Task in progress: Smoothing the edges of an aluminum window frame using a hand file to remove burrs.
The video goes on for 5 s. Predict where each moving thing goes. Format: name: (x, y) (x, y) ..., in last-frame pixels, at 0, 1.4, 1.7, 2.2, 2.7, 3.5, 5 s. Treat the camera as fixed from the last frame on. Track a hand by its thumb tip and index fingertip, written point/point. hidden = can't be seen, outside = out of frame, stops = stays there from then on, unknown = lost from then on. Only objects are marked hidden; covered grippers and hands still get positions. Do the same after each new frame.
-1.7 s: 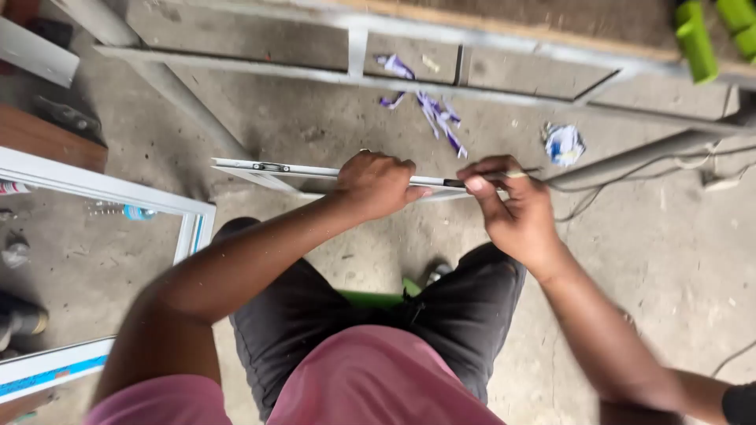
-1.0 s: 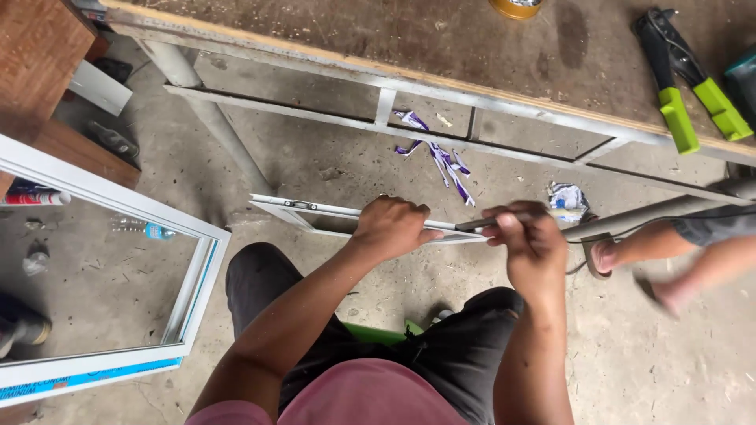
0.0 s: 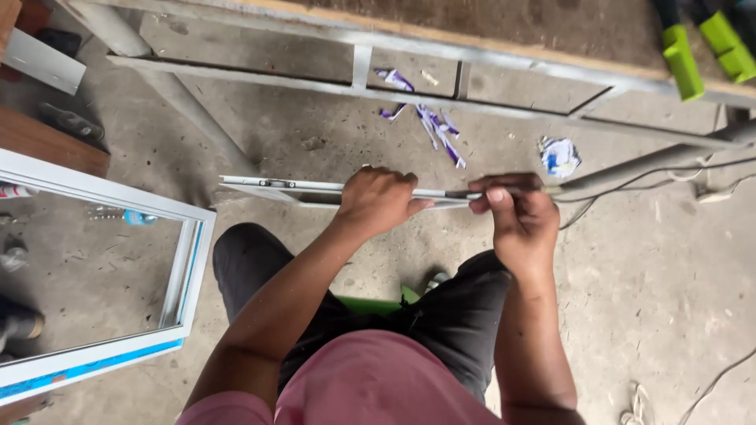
white aluminum window frame with roller: (333, 188) (337, 193) (335, 190) (338, 190) (335, 189) (333, 200) (333, 247)
dark metal hand file: (506, 191) (497, 189) (510, 193) (516, 182) (521, 194) (512, 199) (506, 276)
left hand: (424, 207)/(405, 194) (426, 208)/(405, 199) (425, 206)/(403, 196) (428, 206)/(410, 197) (424, 205)/(404, 197) (422, 216)/(401, 205) (420, 257)/(397, 246)
right hand: (496, 182)/(489, 194) (478, 182)/(474, 194) (496, 193)/(491, 203) (488, 190)/(485, 191) (491, 201)/(489, 196) (490, 200)/(488, 199) (496, 271)/(475, 264)

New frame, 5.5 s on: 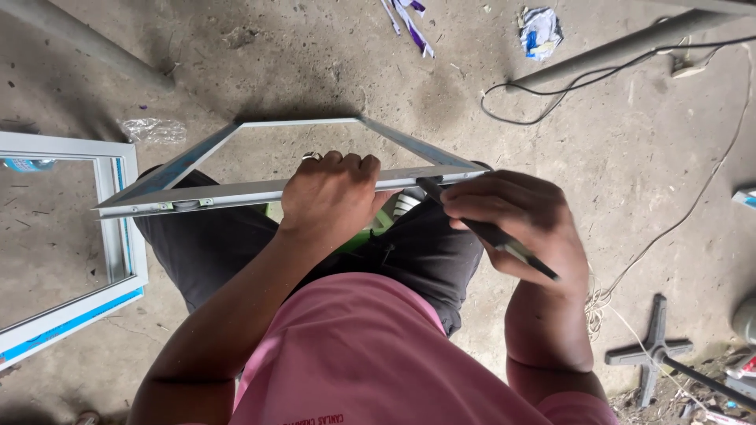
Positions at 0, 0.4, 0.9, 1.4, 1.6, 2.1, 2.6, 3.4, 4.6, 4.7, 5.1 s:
white aluminum window frame with roller: (274, 191) (276, 189) (274, 181) (276, 187) (276, 187) (278, 182) (278, 182) (262, 114) (258, 121) stops
dark metal hand file: (489, 231) (482, 227) (519, 241) (481, 236) (483, 238) (474, 229) (483, 223) (491, 104) (483, 106) (486, 119) (497, 116)
left hand: (389, 191)/(358, 184) (393, 183)/(362, 179) (389, 180)/(363, 168) (393, 181)/(362, 177) (391, 179)/(362, 177) (389, 173)/(364, 172) (386, 180)/(362, 173) (388, 130)/(359, 113) (390, 135)/(355, 121) stops
right hand: (481, 223)/(449, 211) (448, 214)/(440, 213) (468, 220)/(470, 218) (442, 217)/(438, 218) (445, 218)/(438, 221) (440, 219)/(434, 214) (438, 210)/(440, 207) (451, 111)/(450, 114) (459, 116)/(460, 122) (463, 123)/(464, 129) (468, 123)/(467, 133)

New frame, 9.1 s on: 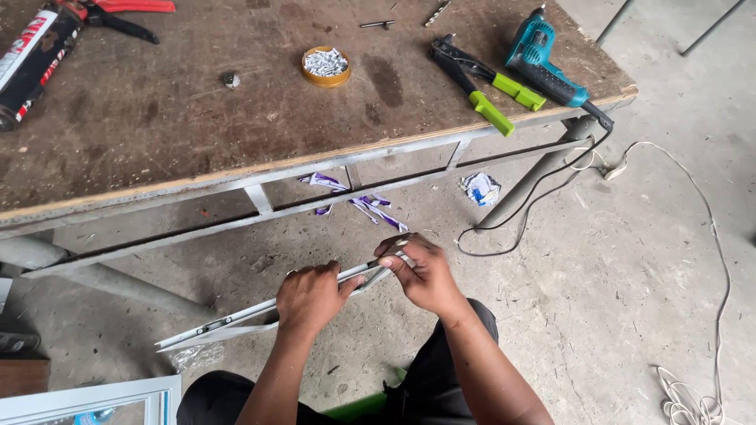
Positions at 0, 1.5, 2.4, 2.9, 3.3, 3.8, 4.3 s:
dark metal hand file: (393, 250) (387, 247) (391, 248) (387, 244) (375, 257) (363, 263) (386, 250)
right hand: (381, 259)/(383, 262) (378, 260)/(373, 260) (383, 258)/(379, 261) (379, 256)/(378, 259) (369, 265)/(369, 267) (366, 269)/(366, 272) (376, 259)/(376, 264)

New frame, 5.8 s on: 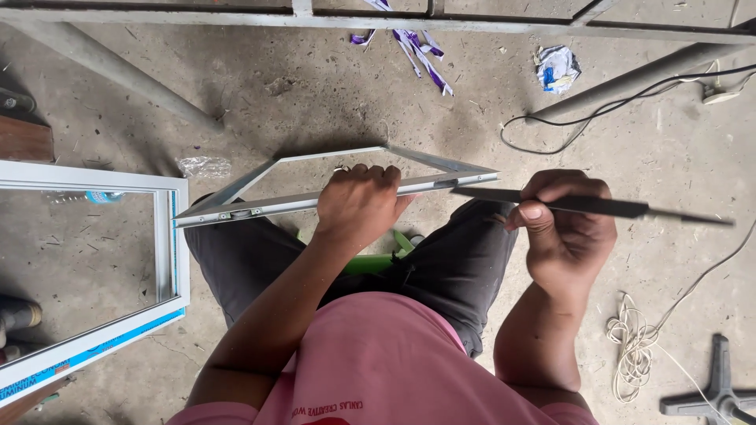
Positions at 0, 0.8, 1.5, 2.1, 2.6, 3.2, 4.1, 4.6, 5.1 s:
dark metal hand file: (585, 204) (504, 194) (491, 170) (500, 190) (496, 187) (507, 188) (582, 222) (552, 205) (539, 200)
left hand: (412, 193)/(382, 190) (409, 184)/(382, 178) (410, 184)/(385, 180) (411, 184)/(387, 182) (412, 184)/(390, 182) (412, 181)/(390, 174) (417, 199)/(393, 177) (413, 198)/(389, 191) (412, 190)/(389, 185)
right hand: (528, 203)/(548, 199) (460, 175)/(473, 181) (455, 165)/(468, 168) (457, 179)/(471, 181) (458, 172)/(474, 177) (465, 171)/(478, 178) (522, 204)/(545, 208) (499, 196)/(517, 198) (487, 188)/(505, 192)

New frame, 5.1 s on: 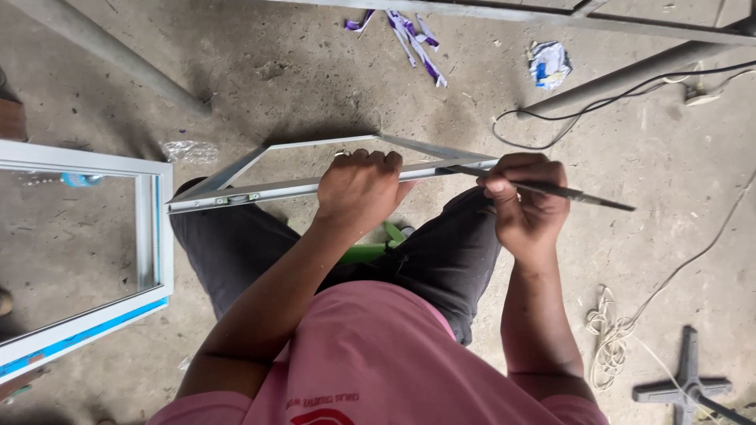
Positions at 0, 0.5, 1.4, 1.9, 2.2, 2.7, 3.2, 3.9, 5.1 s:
white aluminum window frame with roller: (310, 187) (309, 181) (303, 179) (300, 168) (302, 172) (302, 168) (303, 172) (302, 173) (303, 165)
dark metal hand file: (541, 188) (603, 216) (536, 169) (559, 169) (541, 166) (544, 168) (543, 169) (533, 177) (536, 161)
left hand: (410, 177)/(387, 172) (412, 176)/(386, 164) (403, 175)/(380, 168) (405, 169)/(382, 155) (405, 174)/(382, 159) (411, 168)/(379, 157) (411, 171)/(380, 161) (407, 172)/(382, 158) (411, 166)/(382, 151)
right hand: (489, 175)/(506, 180) (550, 204)/(551, 199) (509, 169)/(500, 165) (523, 171)/(514, 162) (511, 169)/(498, 163) (517, 168)/(506, 163) (510, 170)/(503, 165) (497, 178)/(491, 167) (503, 162)/(489, 157)

